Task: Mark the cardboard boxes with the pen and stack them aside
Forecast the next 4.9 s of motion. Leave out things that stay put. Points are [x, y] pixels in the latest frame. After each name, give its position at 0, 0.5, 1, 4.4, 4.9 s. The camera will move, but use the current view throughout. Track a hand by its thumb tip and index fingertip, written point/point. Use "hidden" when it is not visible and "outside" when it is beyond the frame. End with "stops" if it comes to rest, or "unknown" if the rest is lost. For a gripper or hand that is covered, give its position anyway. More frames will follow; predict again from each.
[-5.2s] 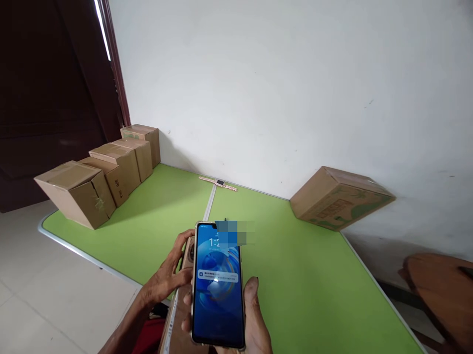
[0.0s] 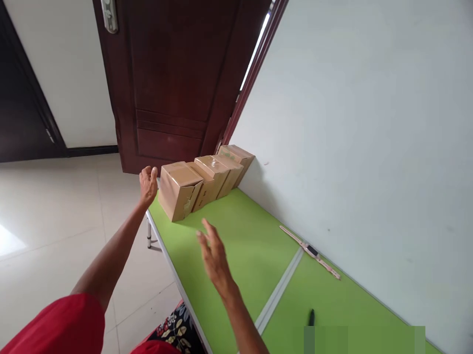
taped cardboard box with torn corner: [180, 190] [201, 230] [253, 284] outside outside
left hand: [161, 169]/[157, 166] [171, 224]/[184, 228] [219, 255]/[222, 244] outside outside
right hand: [200, 232]/[203, 219] [206, 260]/[221, 239] [274, 331]/[275, 296] unknown

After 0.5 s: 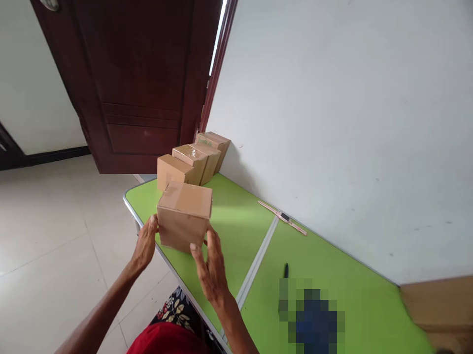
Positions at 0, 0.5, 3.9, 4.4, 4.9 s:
taped cardboard box with torn corner: [184, 216] [236, 254] outside outside outside
left hand: [154, 216]/[169, 219] [203, 236]/[207, 226] outside outside/[244, 318] [289, 315]/[289, 257]
right hand: [192, 243]/[204, 222] [255, 287]/[255, 260] unknown

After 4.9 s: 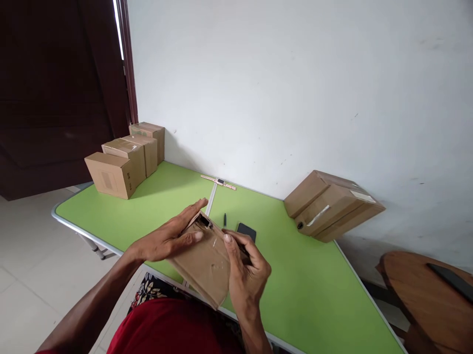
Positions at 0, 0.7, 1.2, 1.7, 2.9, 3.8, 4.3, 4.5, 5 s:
black smartphone: [246, 234] [246, 234] [246, 234] [246, 234] [246, 234] [246, 234] [246, 234] [246, 234] [253, 227]
black and clear pen: [225, 222] [225, 222] [225, 222] [225, 222] [296, 207] [317, 205] [245, 200] [233, 203] [235, 204]
taped cardboard box with torn corner: [205, 262] [216, 261] [223, 253] [207, 239] [233, 241] [240, 251] [225, 249] stops
left hand: [201, 236]/[205, 202] [221, 223]/[227, 220] [223, 220]/[222, 210] [206, 206]/[201, 205] [241, 232]/[219, 207] [242, 243]/[225, 210] [228, 238]/[205, 213] [224, 235]/[202, 208] [215, 234]/[206, 200]
right hand: [228, 240]/[224, 238] [234, 229]/[237, 245] [236, 222]/[235, 234] [248, 224]/[243, 225] [252, 212]/[247, 205] [253, 222]/[247, 219] [230, 207]/[231, 207] [220, 212]/[224, 210] [238, 231]/[249, 232]

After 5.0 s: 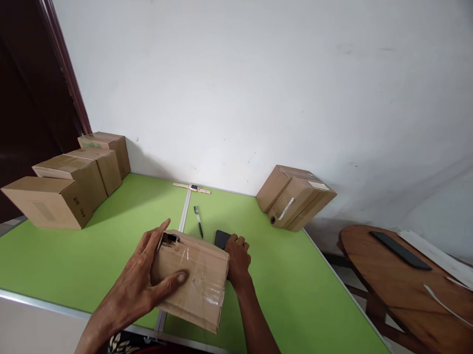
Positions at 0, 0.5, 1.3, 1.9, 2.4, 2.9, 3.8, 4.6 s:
black smartphone: [223, 244] [236, 262] outside [182, 332] [217, 315] [281, 282] [244, 275] hidden
taped cardboard box with torn corner: [191, 280] [193, 277] [198, 269] [169, 278] [177, 269] [204, 282] [203, 282] hidden
left hand: [180, 264]/[169, 221] [180, 258]/[172, 224] [189, 256]/[175, 226] [180, 273]/[184, 231] [186, 271]/[179, 231] [191, 267]/[178, 232] [191, 268]/[177, 231] unknown
right hand: [215, 242]/[226, 240] [223, 266]/[235, 263] [314, 277]/[254, 271] [225, 258]/[173, 282] [244, 264]/[185, 289] [289, 263]/[262, 262] [250, 273]/[244, 280] unknown

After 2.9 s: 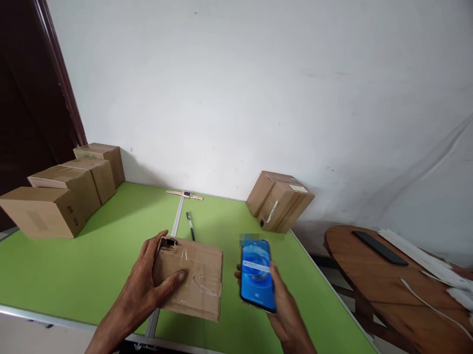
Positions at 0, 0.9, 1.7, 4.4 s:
black smartphone: [257, 274] [229, 272] hidden hidden
flat cardboard box with printed text and hole: [41, 212] [41, 212] [41, 212] [50, 215]
right hand: [270, 260]/[249, 262] [237, 273]/[233, 281] unknown

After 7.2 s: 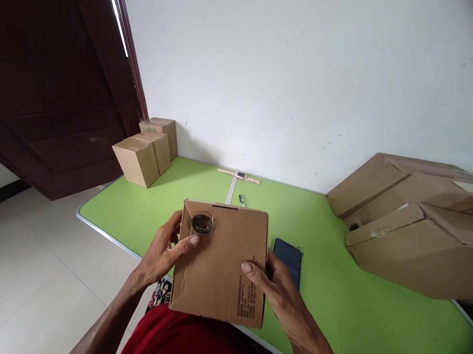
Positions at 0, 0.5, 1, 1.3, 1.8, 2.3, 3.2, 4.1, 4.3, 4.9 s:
black and clear pen: [242, 201] [242, 201] [242, 201] [242, 201] [242, 201] [242, 201] [268, 266] [280, 289] [295, 280] [243, 215]
flat cardboard box with printed text and hole: [221, 263] [222, 278] [208, 307] [205, 307] [199, 308] [198, 302] [215, 294] [221, 292] [223, 293] [205, 268]
left hand: [199, 233]/[199, 217] [205, 232]/[205, 217] [219, 263]/[217, 239] [219, 259]/[220, 239] [205, 258]/[209, 234] [201, 250]/[202, 237] [211, 265]/[199, 226] [214, 262]/[198, 220] [216, 262]/[201, 222] [198, 239]/[186, 217]
right hand: [245, 258]/[236, 240] [252, 274]/[248, 249] [233, 267]/[234, 253] [229, 263]/[229, 263] [221, 259]/[219, 263] [217, 252]/[218, 261] [241, 250]/[239, 248] [246, 267]/[242, 268] [255, 259]/[252, 260] [238, 221]/[243, 220]

